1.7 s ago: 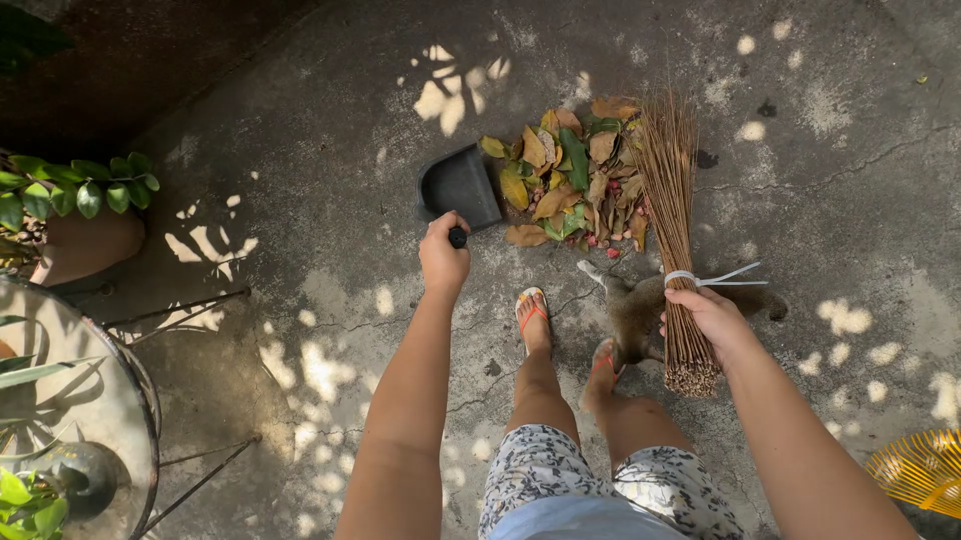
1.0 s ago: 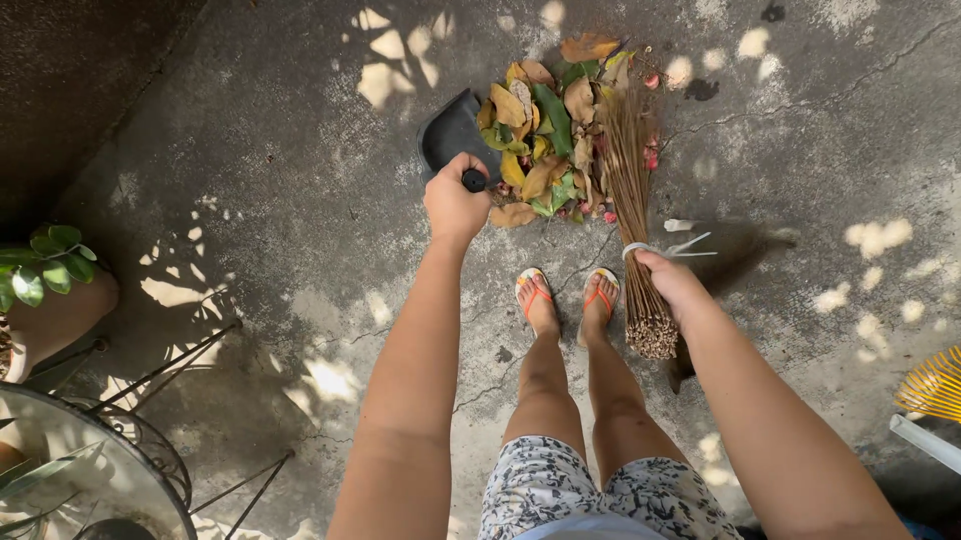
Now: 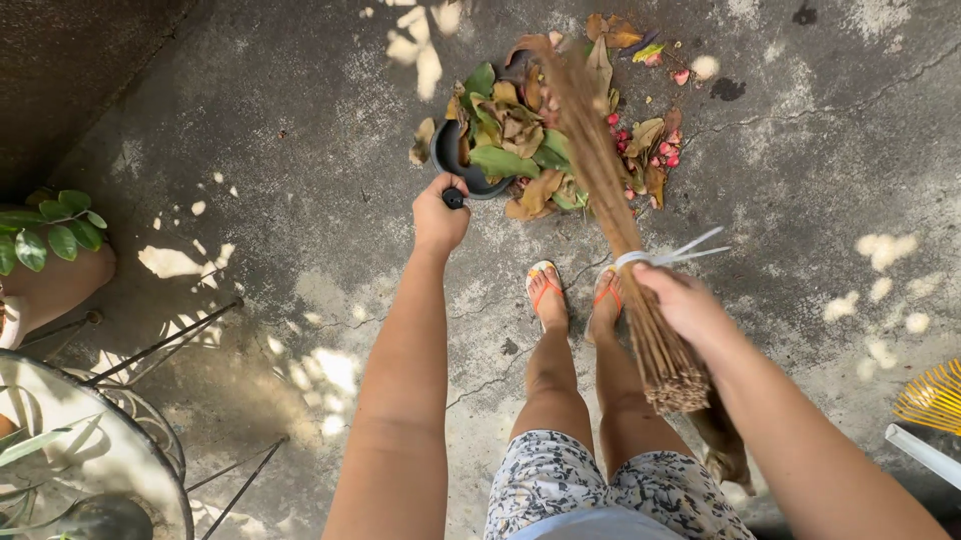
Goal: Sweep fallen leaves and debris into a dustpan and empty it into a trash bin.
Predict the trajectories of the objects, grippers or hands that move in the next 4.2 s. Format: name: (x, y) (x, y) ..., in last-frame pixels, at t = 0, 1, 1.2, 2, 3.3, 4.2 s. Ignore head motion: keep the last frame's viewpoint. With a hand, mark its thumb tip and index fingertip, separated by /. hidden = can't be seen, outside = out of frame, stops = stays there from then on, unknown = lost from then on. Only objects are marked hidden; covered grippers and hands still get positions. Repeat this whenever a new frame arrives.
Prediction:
dark gray long-handled dustpan: (466, 158) (454, 150) (450, 156) (584, 129) outside hidden
brown stick broom with white tie: (620, 233) (531, 241) (517, 260) (716, 182) outside hidden
bunch of brown and green leaves: (508, 127) (477, 113) (473, 113) (589, 61) outside hidden
large green leaf: hidden hidden hidden (605, 135) outside outside
left hand: (458, 211)/(466, 198) (473, 193)/(485, 180) (469, 193)/(477, 182) (575, 56)/(604, 6) unknown
right hand: (616, 269)/(623, 290) (532, 280)/(552, 292) (532, 302)/(542, 308) (780, 207)/(781, 224) outside unknown

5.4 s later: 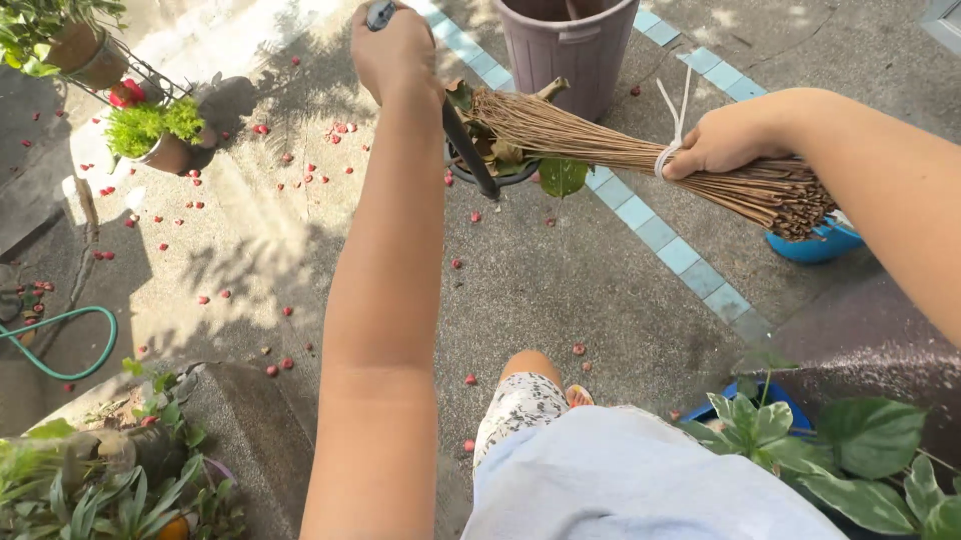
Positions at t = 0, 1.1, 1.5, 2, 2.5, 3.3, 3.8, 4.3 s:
dark gray long-handled dustpan: (483, 150) outside outside outside outside outside outside outside
brown stick broom with white tie: (643, 154) outside (670, 2) outside outside outside outside outside
bunch of brown and green leaves: (503, 138) outside outside outside outside hidden hidden hidden
large green leaf: (563, 174) (584, 186) stops
left hand: (409, 44)/(388, 1) (553, 16)/(576, 5) (545, 9)/outside outside outside outside outside outside
right hand: (663, 174)/(687, 177) (669, 13)/(689, 18) (688, 31)/(705, 33) (680, 18)/(703, 22) outside/(612, 4) outside/(563, 9) outside outside

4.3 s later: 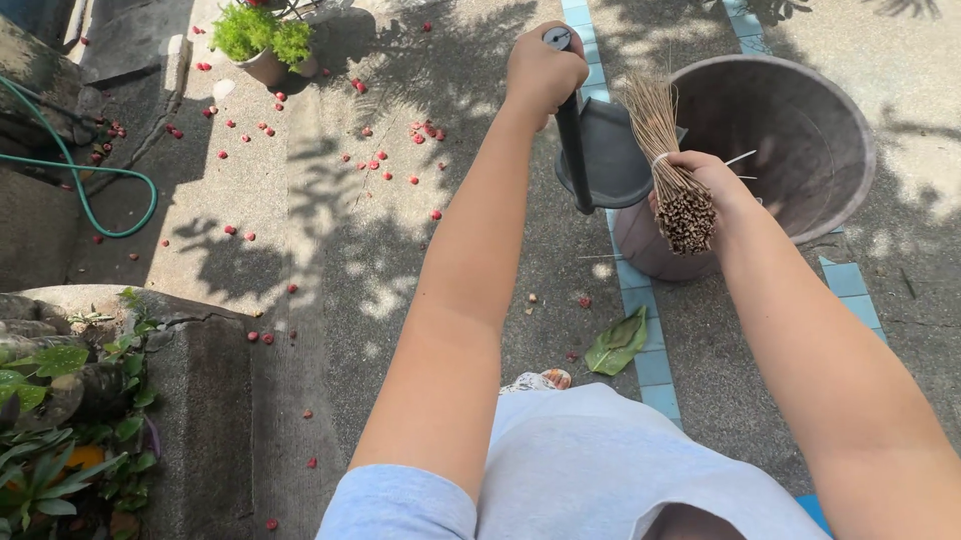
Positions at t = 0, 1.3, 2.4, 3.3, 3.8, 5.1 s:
dark gray long-handled dustpan: (605, 153) (586, 161) (457, 342) outside outside outside
brown stick broom with white tie: (668, 162) (648, 157) (543, 276) outside outside outside
left hand: (571, 79)/(579, 59) (554, 85)/(559, 66) (382, 335)/(370, 325) outside outside outside
right hand: (669, 157)/(654, 183) (645, 143)/(647, 156) (524, 252)/(527, 262) outside outside outside

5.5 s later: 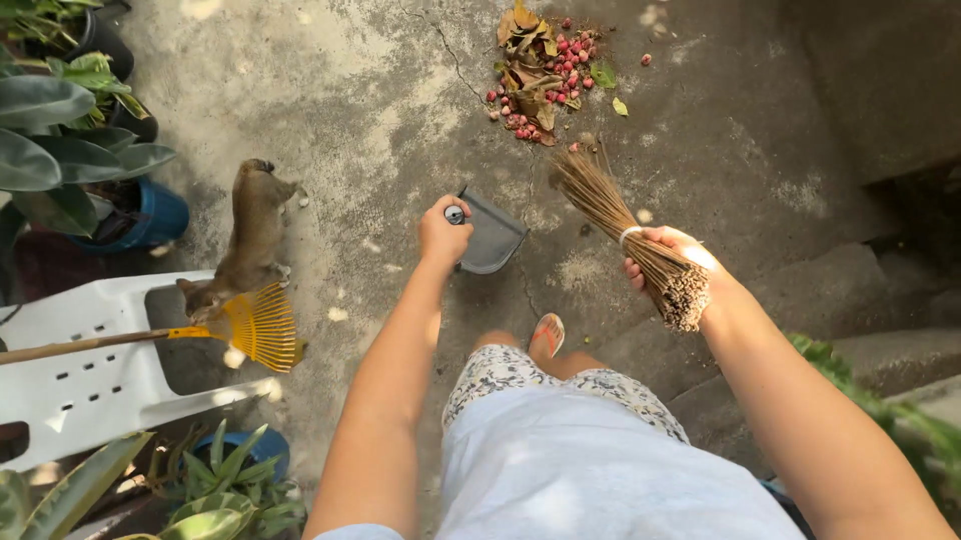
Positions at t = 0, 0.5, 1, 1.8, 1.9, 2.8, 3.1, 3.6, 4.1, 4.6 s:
dark gray long-handled dustpan: (486, 234) (503, 119) (527, 83) (563, 24) (562, 24) (559, 36) (552, 44) (556, 38) (550, 48) (557, 51)
brown stick broom with white tie: (631, 235) (644, 88) (661, 28) (645, 81) (644, 78) (684, 56) (617, 79) (695, 47) (614, 116) (721, 26)
pile of pink fruit and dry leaves: (544, 72) (544, 72) (544, 72) (548, 75) (547, 69) (544, 52) (530, 92) (538, 73) (533, 101) (534, 97)
left hand: (463, 231)/(468, 220) (516, 143)/(518, 134) (551, 121)/(549, 110) (582, 43)/(591, 27) (581, 45)/(588, 27) (574, 67)/(574, 56) (572, 70)/(584, 52) (571, 75)/(585, 60) (573, 78)/(589, 66) (567, 83)/(572, 72)
right hand: (644, 234)/(631, 253) (656, 100)/(652, 123) (660, 28)/(681, 55) (661, 83)/(666, 99) (659, 80)/(668, 98) (695, 45)/(709, 71) (629, 75)/(619, 92) (706, 38)/(705, 62) (622, 117)/(621, 137) (727, 21)/(728, 47)

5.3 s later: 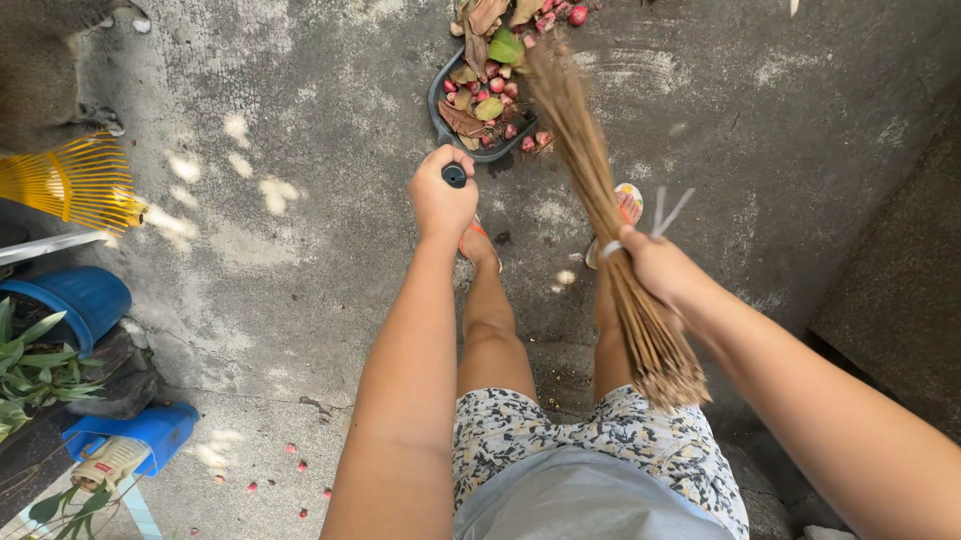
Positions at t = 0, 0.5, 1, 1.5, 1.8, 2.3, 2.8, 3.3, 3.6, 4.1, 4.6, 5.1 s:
dark gray long-handled dustpan: (480, 105) (448, 137) (441, 117) (446, 113) (437, 114) (449, 126) (434, 153) (433, 159) (442, 179) (421, 245) (286, 426) outside
brown stick broom with white tie: (605, 225) (590, 186) (578, 152) (620, 155) (556, 182) (553, 162) (596, 157) (511, 208) (523, 221) (627, 225) (416, 244) outside
pile of pink fruit and dry leaves: (488, 75) (459, 122) (463, 96) (475, 85) (462, 90) (455, 108) (441, 142) (449, 137) (453, 156) (423, 243) (285, 385) outside
left hand: (464, 178)/(468, 175) (453, 203)/(463, 197) (473, 189)/(476, 189) (474, 183)/(477, 183) (471, 176)/(473, 175) (456, 206)/(473, 194) (446, 209)/(464, 203) (454, 217)/(463, 208) (455, 229)/(449, 221) (408, 299)/(400, 303) (315, 462)/(297, 479) outside
right hand: (619, 228)/(603, 259) (529, 115)/(530, 114) (602, 185)/(621, 173) (620, 172)/(630, 164) (571, 201)/(579, 194) (532, 163)/(545, 174) (576, 152)/(563, 150) (489, 227)/(518, 199) (503, 244)/(531, 209) (574, 250)/(584, 228) (388, 273)/(395, 269) outside/(210, 536)

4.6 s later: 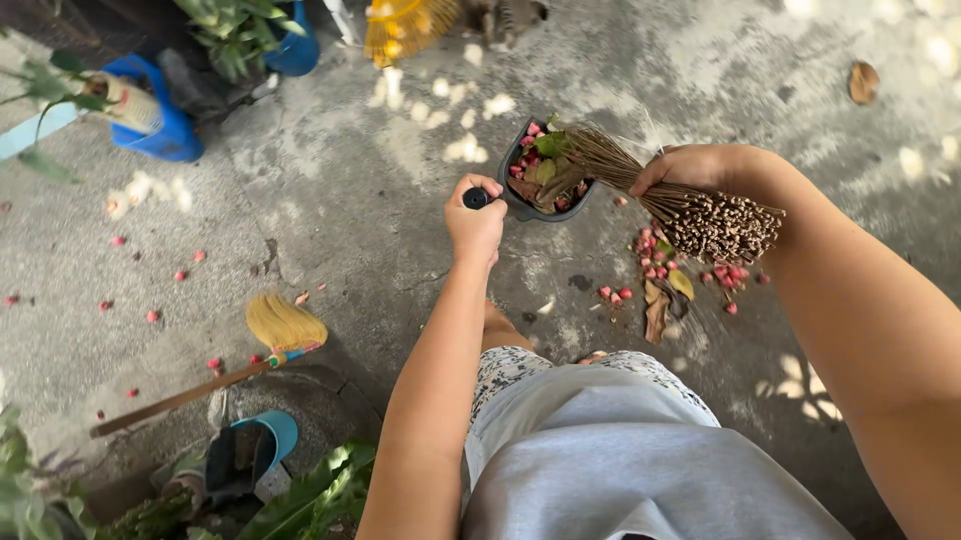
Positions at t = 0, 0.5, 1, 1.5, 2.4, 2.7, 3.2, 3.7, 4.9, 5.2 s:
dark gray long-handled dustpan: (544, 174) (295, 188) (89, 237) outside outside outside outside outside outside outside
brown stick broom with white tie: (671, 195) (395, 145) (128, 157) outside outside outside outside outside outside outside
pile of pink fruit and dry leaves: (548, 166) (269, 184) (29, 235) outside outside outside outside outside outside outside
left hand: (498, 208)/(496, 198) (284, 210)/(272, 197) (79, 253)/(59, 247) outside outside outside outside outside outside outside
right hand: (644, 191)/(635, 197) (368, 164)/(389, 167) (142, 180)/(156, 179) outside outside outside outside outside outside outside

